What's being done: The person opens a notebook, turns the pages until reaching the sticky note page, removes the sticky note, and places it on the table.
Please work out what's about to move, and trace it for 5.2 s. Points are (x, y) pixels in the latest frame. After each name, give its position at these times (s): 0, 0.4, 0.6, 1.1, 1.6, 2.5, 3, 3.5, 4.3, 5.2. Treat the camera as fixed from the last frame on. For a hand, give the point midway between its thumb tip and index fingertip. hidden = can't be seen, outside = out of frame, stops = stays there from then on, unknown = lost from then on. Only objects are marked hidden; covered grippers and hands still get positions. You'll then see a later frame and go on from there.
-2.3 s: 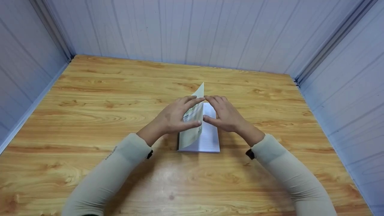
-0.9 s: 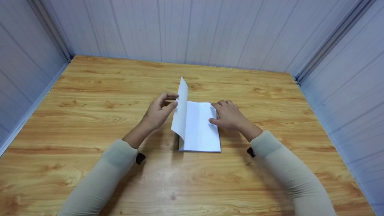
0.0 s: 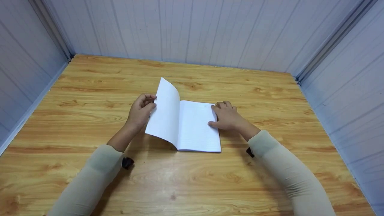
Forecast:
right hand: (207, 113) (207, 113) (207, 113) (206, 113) (208, 110) (193, 110) (181, 117) (175, 119) (204, 113) (205, 112)

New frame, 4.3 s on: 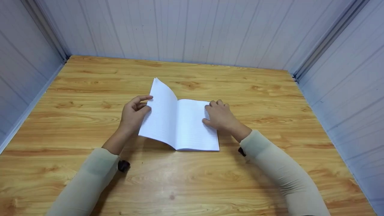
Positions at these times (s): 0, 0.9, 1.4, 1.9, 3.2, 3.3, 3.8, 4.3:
right hand: (202, 113) (203, 111) (202, 112) (202, 110) (187, 112) (185, 115) (180, 116) (176, 120)

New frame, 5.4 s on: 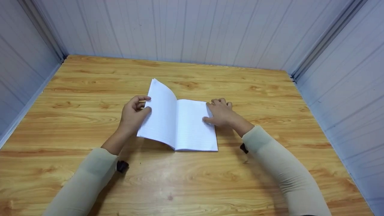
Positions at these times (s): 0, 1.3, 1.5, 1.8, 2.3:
right hand: (203, 110) (201, 111) (201, 109) (207, 105) (195, 106)

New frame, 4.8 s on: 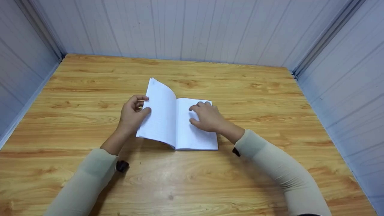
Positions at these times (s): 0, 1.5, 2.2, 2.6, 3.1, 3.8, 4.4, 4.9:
right hand: (187, 114) (197, 107) (202, 98) (205, 97) (187, 102) (185, 108) (185, 107) (181, 112)

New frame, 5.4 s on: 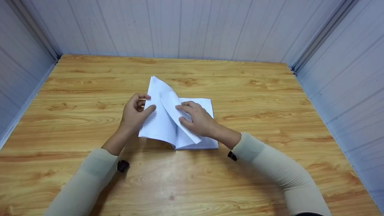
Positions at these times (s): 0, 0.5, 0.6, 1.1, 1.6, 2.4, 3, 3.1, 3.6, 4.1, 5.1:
right hand: (176, 112) (171, 111) (170, 115) (175, 115) (197, 107) (195, 107) (203, 98) (206, 97) (193, 102) (180, 116) (181, 115)

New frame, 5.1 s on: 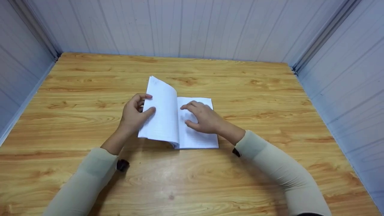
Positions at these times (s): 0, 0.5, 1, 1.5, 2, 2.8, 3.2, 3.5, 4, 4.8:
right hand: (181, 114) (200, 105) (202, 107) (200, 107) (199, 107) (201, 100) (193, 100) (187, 105) (180, 112) (173, 119)

